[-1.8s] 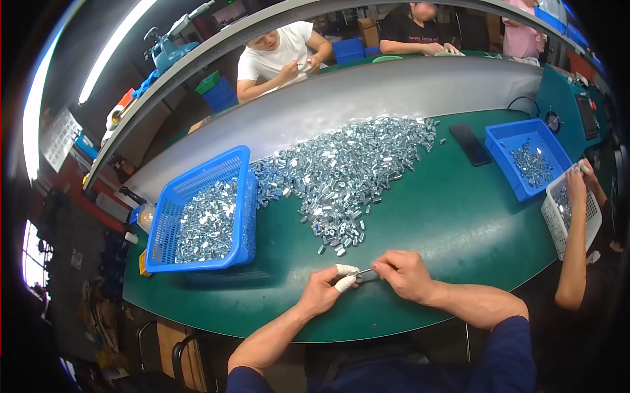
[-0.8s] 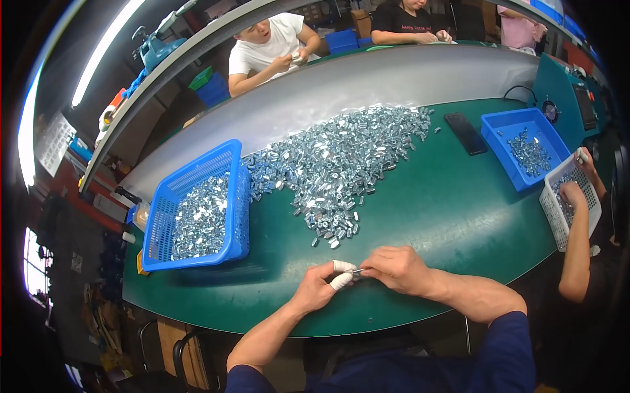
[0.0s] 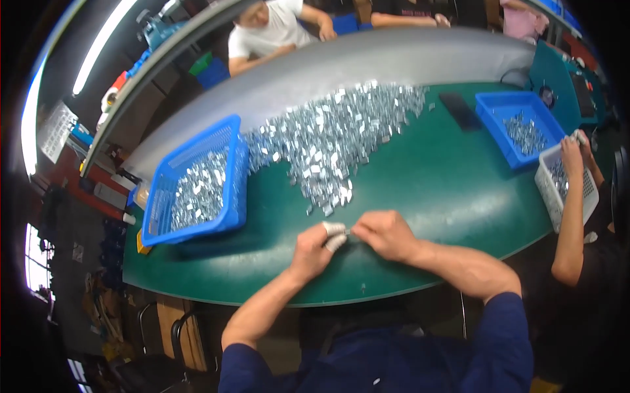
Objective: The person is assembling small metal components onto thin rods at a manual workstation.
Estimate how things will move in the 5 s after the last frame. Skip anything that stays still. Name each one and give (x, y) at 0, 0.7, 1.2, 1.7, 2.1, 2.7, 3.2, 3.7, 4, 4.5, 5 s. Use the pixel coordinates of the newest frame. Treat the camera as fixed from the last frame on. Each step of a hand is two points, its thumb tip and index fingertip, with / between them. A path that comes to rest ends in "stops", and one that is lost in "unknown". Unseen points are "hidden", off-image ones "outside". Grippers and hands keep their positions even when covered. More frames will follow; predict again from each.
thin metal rod: (350, 232) (343, 222) (345, 221) (349, 230) (347, 234) (343, 222) (341, 223) (344, 218) (350, 226) (351, 225) (353, 231)
small silver metal sleeve: hidden (307, 210) (329, 223) (342, 233) (340, 235) hidden hidden hidden hidden hidden hidden
small silver metal sleeve: hidden hidden hidden hidden hidden hidden (308, 206) (325, 218) (334, 226) (340, 229) (343, 235)
left hand: (346, 239)/(342, 229) (295, 215)/(288, 205) (325, 228)/(325, 219) (342, 240)/(340, 229) (340, 240)/(337, 232) (266, 189)/(263, 178) (304, 208)/(306, 198) (320, 222)/(318, 213) (331, 230)/(327, 221) (338, 235)/(339, 225) (341, 239)/(341, 231)
right hand: (354, 232)/(364, 232) (357, 217)/(361, 226) (359, 218)/(362, 220) (356, 227)/(357, 229) (350, 227)/(360, 247) (356, 216)/(361, 236) (354, 225)/(359, 233) (358, 219)/(359, 224) (365, 224)/(364, 228) (366, 221)/(364, 223) (362, 221)/(366, 238)

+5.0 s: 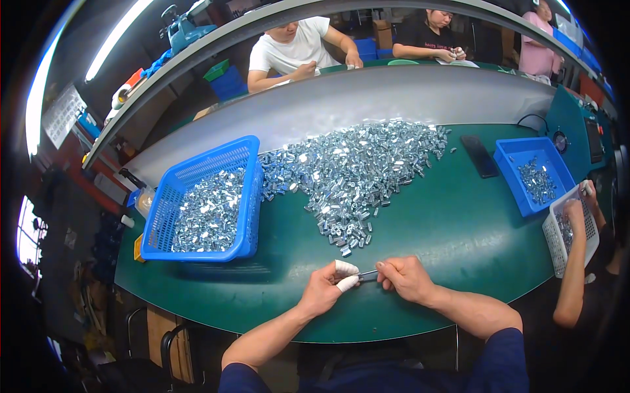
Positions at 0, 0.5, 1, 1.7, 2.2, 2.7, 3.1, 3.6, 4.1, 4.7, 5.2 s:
thin metal rod: (368, 273) (366, 276) (366, 271) (369, 257) (366, 256) (364, 266) (366, 272) (358, 272) (351, 273) (381, 240) (368, 254)
small silver metal sleeve: hidden hidden hidden hidden (344, 264) (348, 267) (354, 274) hidden hidden hidden hidden
left hand: (355, 279)/(355, 272) (357, 279)/(360, 273) (360, 277)/(359, 269) (226, 222)/(215, 208) (340, 270)/(339, 259) (346, 273)/(345, 266) (352, 279)/(351, 272) (349, 279)/(347, 273) (346, 276)/(347, 271) (241, 215)/(238, 205) (336, 262)/(335, 252)
right hand: (379, 264)/(380, 280) (372, 277)/(371, 276) (370, 267)/(373, 275) (385, 249)/(383, 268) (379, 256)/(379, 264) (378, 264)/(378, 268) (374, 267)/(377, 274) (363, 272)/(366, 284) (357, 275)/(361, 275) (391, 236)/(387, 255) (381, 252)/(381, 264)

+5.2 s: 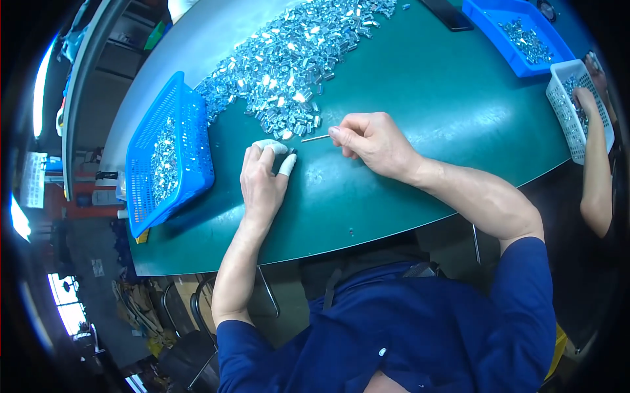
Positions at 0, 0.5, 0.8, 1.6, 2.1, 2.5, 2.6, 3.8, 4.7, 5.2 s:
thin metal rod: (317, 138) (317, 151) (320, 157) (320, 162) (318, 138) (317, 138) (316, 136) (319, 160) (317, 165) (321, 128)
small silver metal sleeve: (291, 151) (300, 158) (310, 163) (313, 164) hidden hidden hidden hidden hidden hidden
left hand: (293, 158)/(287, 147) (297, 165)/(292, 156) (311, 170)/(306, 161) (318, 169)/(311, 160) (256, 158)/(250, 154) (272, 154)/(267, 136) (288, 157)/(282, 137) (308, 172)/(304, 162) (316, 173)/(310, 163) (197, 160)/(189, 153)
right hand: (331, 131)/(340, 147) (333, 147)/(337, 146) (331, 150)/(338, 158) (325, 160)/(332, 159) (333, 127)/(342, 152) (332, 127)/(341, 150) (332, 125)/(339, 147) (328, 153)/(334, 163) (322, 161)/(333, 163) (337, 118)/(344, 145)

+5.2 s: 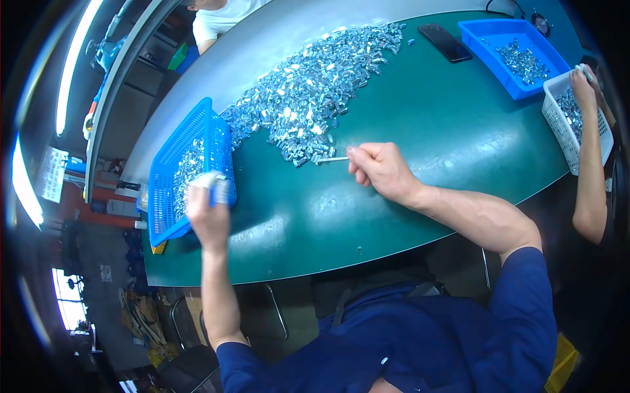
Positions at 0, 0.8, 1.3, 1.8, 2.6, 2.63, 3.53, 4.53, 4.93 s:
thin metal rod: (335, 159) (333, 160) (327, 190) (331, 189) (335, 197) (335, 196) (335, 193) (331, 178) (335, 181)
small silver metal sleeve: hidden (311, 180) (303, 205) (320, 199) (329, 199) (329, 198) (331, 195) hidden hidden
small silver metal sleeve: hidden hidden (304, 183) (304, 183) (304, 183) (304, 183) (304, 183) (310, 184) (325, 186)
left hand: (223, 182)/(217, 175) (308, 187)/(310, 174) (303, 213)/(297, 203) (319, 204)/(314, 194) (331, 206)/(327, 196) (330, 205)/(327, 196) (331, 200)/(327, 192) (308, 192)/(305, 183) (325, 194)/(321, 185)
right hand: (348, 151)/(354, 175) (348, 151)/(352, 173) (339, 184)/(346, 189) (340, 174)/(346, 186) (337, 191)/(349, 203) (338, 192)/(348, 202) (340, 190)/(348, 193) (345, 171)/(348, 175) (346, 172)/(351, 178)

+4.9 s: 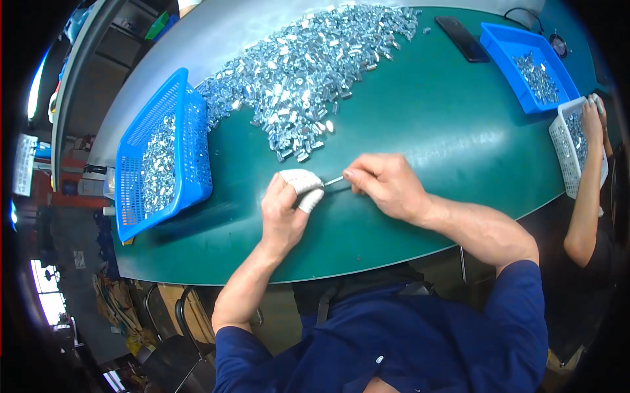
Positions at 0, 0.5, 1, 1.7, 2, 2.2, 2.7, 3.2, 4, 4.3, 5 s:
thin metal rod: (334, 181) (342, 201) (343, 198) (344, 197) (341, 200) (341, 201) (337, 199) (336, 199) (329, 178) (338, 153) (343, 144)
small silver metal sleeve: (322, 186) (330, 203) (333, 201) (334, 201) (332, 202) (331, 203) (330, 200) (326, 202) hidden hidden hidden
left hand: (319, 193)/(315, 184) (332, 207)/(328, 196) (335, 208)/(335, 194) (333, 207)/(333, 195) (334, 208)/(333, 195) (333, 208)/(332, 196) (331, 206)/(330, 195) (328, 207)/(325, 195) (282, 189)/(280, 181) (145, 162)/(124, 143) unknown
right hand: (348, 172)/(352, 178) (348, 200)/(358, 215) (347, 201)/(352, 202) (346, 199)/(350, 196) (348, 199)/(353, 196) (347, 200)/(354, 199) (343, 201)/(350, 198) (344, 194)/(354, 200) (350, 170)/(353, 195) (359, 146)/(360, 174) (364, 139)/(364, 165)

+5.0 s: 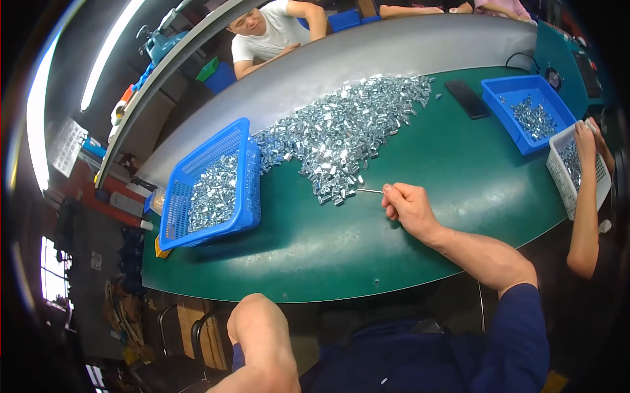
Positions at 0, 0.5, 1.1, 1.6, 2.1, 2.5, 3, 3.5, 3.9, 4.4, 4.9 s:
thin metal rod: (371, 191) (371, 192) (373, 191) (374, 200) (369, 204) (366, 225) stops
small silver metal sleeve: hidden hidden hidden hidden (343, 213) (354, 227) (360, 234) (356, 234) (361, 233) stops
right hand: (387, 187)/(387, 208) (386, 186)/(387, 207) (386, 187)/(387, 207) (388, 196)/(388, 215) (384, 207)/(384, 214) (379, 222)/(381, 225) (373, 233)/(376, 232) (370, 233)/(371, 228) (371, 231)/(380, 231) (373, 229)/(373, 225) (374, 227)/(376, 225)

